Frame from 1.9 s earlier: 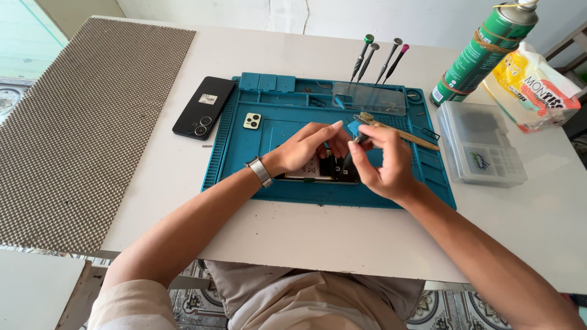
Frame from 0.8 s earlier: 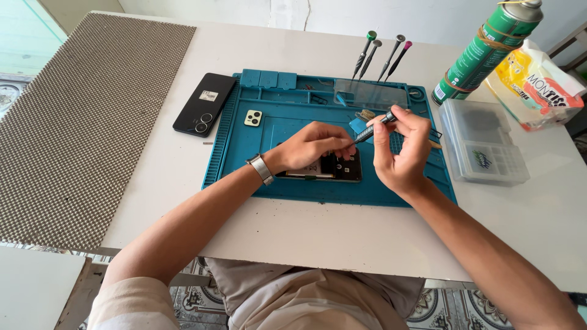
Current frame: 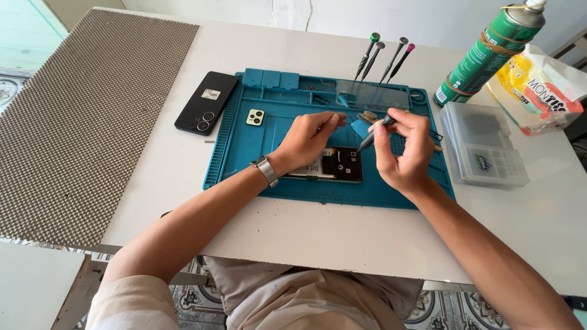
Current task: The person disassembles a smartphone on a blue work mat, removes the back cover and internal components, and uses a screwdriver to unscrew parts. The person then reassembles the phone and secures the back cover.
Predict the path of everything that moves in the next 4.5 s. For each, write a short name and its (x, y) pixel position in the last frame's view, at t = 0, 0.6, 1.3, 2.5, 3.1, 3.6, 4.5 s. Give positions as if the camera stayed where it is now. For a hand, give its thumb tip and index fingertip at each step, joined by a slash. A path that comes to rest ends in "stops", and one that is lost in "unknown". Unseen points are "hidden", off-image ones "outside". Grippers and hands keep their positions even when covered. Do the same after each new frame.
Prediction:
dark gray precision screwdriver: (374, 135) (366, 139) (361, 145) (376, 156) (376, 156) (375, 157) (358, 147)
left hand: (340, 116)/(347, 114) (355, 151)/(349, 158) (337, 129)/(356, 138) (348, 140)/(368, 154) (358, 140)/(374, 139) (355, 140)/(358, 156) (351, 127)/(344, 156)
right hand: (378, 125)/(393, 113) (361, 138)/(368, 130) (361, 142)/(368, 141) (383, 132)/(392, 152) (386, 130)/(398, 152) (382, 132)/(392, 153) (361, 144)/(375, 153)

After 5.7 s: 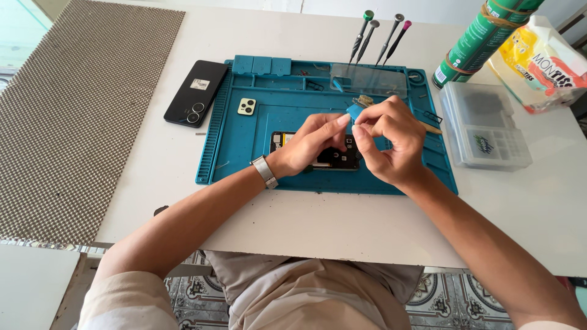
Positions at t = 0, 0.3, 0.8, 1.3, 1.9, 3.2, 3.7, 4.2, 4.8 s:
dark gray precision screwdriver: (355, 129) (358, 129) (373, 126) (356, 117) (383, 108) (357, 123) (346, 126) (344, 129) (319, 131)
opened smartphone with exposed battery: (316, 151) (316, 151) (316, 151) (316, 151) (316, 151) (316, 151) (311, 151) (338, 164) (337, 162)
left hand: (342, 116)/(336, 142) (346, 121)/(346, 144) (344, 122)/(358, 124) (344, 119)/(355, 125) (346, 143)/(349, 121) (317, 118)/(318, 115) (282, 175)/(289, 136) (312, 189)/(316, 145) (286, 184)/(308, 136)
right hand: (356, 124)/(372, 140) (358, 122)/(372, 137) (378, 107)/(387, 97) (357, 119)/(359, 111) (399, 100)/(416, 92) (365, 112)/(379, 107) (355, 122)/(368, 112) (353, 125)/(366, 116) (329, 126)/(341, 118)

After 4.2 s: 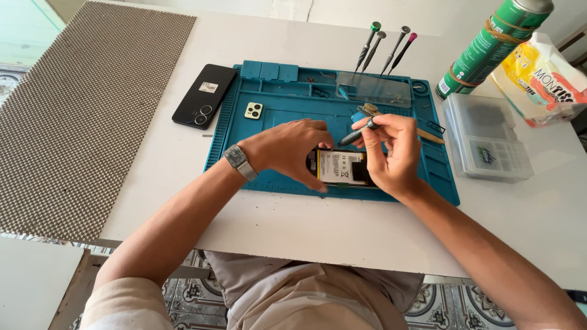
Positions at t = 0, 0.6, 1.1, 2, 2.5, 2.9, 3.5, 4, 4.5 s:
dark gray precision screwdriver: (356, 135) (330, 136) (326, 134) (312, 132) stops
left hand: (320, 192)/(326, 149) (294, 187)/(318, 140) (295, 186)/(318, 138) (299, 184)/(311, 139) (307, 163)/(315, 135) (309, 129)/(320, 127) (304, 137)/(315, 140) (307, 140)/(316, 141) (307, 141)/(307, 147)
right hand: (364, 132)/(378, 123) (341, 131)/(354, 124) (333, 128)/(343, 131) (314, 122)/(322, 120) (311, 119)/(324, 120) (313, 120)/(328, 119) (323, 118)/(332, 115) (323, 117)/(332, 114) (317, 122)/(329, 122)

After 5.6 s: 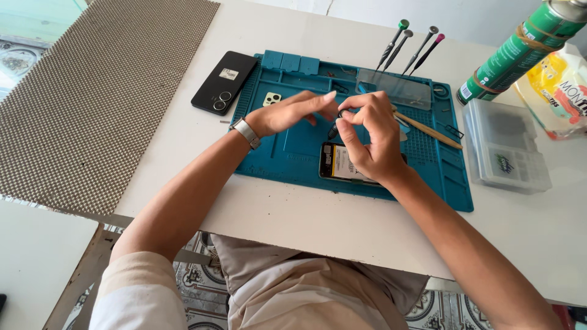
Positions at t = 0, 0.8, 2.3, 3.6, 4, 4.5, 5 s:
dark gray precision screwdriver: (335, 128) (332, 129) (335, 127) (353, 118) (349, 122) (349, 121) (369, 106)
left hand: (331, 98)/(340, 117) (315, 65)/(329, 117) (331, 84)/(329, 132) (321, 131)/(335, 130) (320, 129)/(334, 129) (319, 130)/(334, 130) (336, 132)/(337, 128)
right hand: (339, 120)/(351, 125) (333, 124)/(346, 132) (334, 122)/(350, 127) (358, 112)/(373, 106) (352, 117)/(367, 110) (353, 116)/(367, 111) (376, 103)/(395, 98)

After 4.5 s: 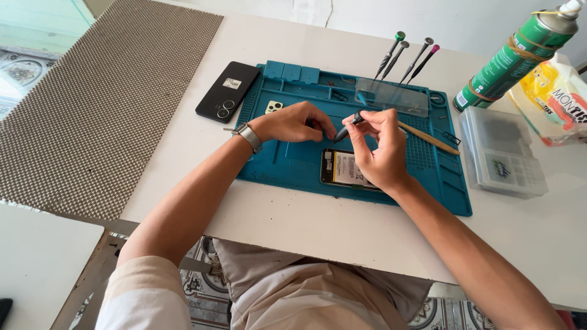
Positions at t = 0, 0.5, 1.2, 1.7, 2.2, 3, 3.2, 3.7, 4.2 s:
dark gray precision screwdriver: (346, 130) (365, 116) (342, 153) stops
left hand: (318, 139)/(332, 139) (334, 140)/(335, 137) (342, 134)/(337, 134) stops
right hand: (350, 125)/(363, 120) (372, 113)/(390, 108) (343, 143)/(356, 134) (344, 143)/(357, 136) (345, 145)/(357, 136) (349, 144)/(360, 137) (349, 145)/(362, 137) (348, 146)/(362, 138) (344, 147)/(358, 140)

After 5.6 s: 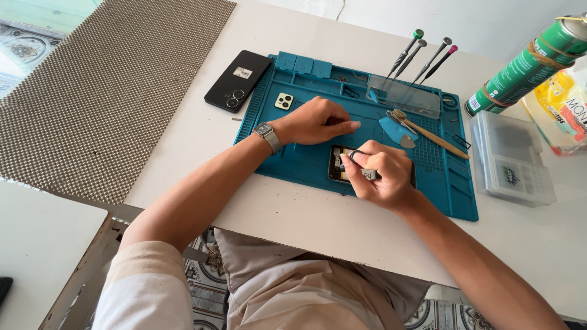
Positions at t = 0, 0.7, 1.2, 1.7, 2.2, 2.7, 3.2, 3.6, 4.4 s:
left hand: (357, 129)/(337, 135) (351, 101)/(356, 151) (356, 109)/(352, 159) (354, 107)/(355, 155) (368, 108)/(342, 148) (361, 99)/(333, 141) (363, 111)/(356, 151) (356, 93)/(353, 134) (363, 117)/(343, 150)
right hand: (343, 156)/(361, 162) (364, 146)/(374, 149) (363, 145)/(374, 152) (357, 141)/(373, 152) (357, 139)/(376, 156) (362, 134)/(379, 149) (363, 135)/(380, 149) (358, 138)/(375, 153) (361, 138)/(376, 152)

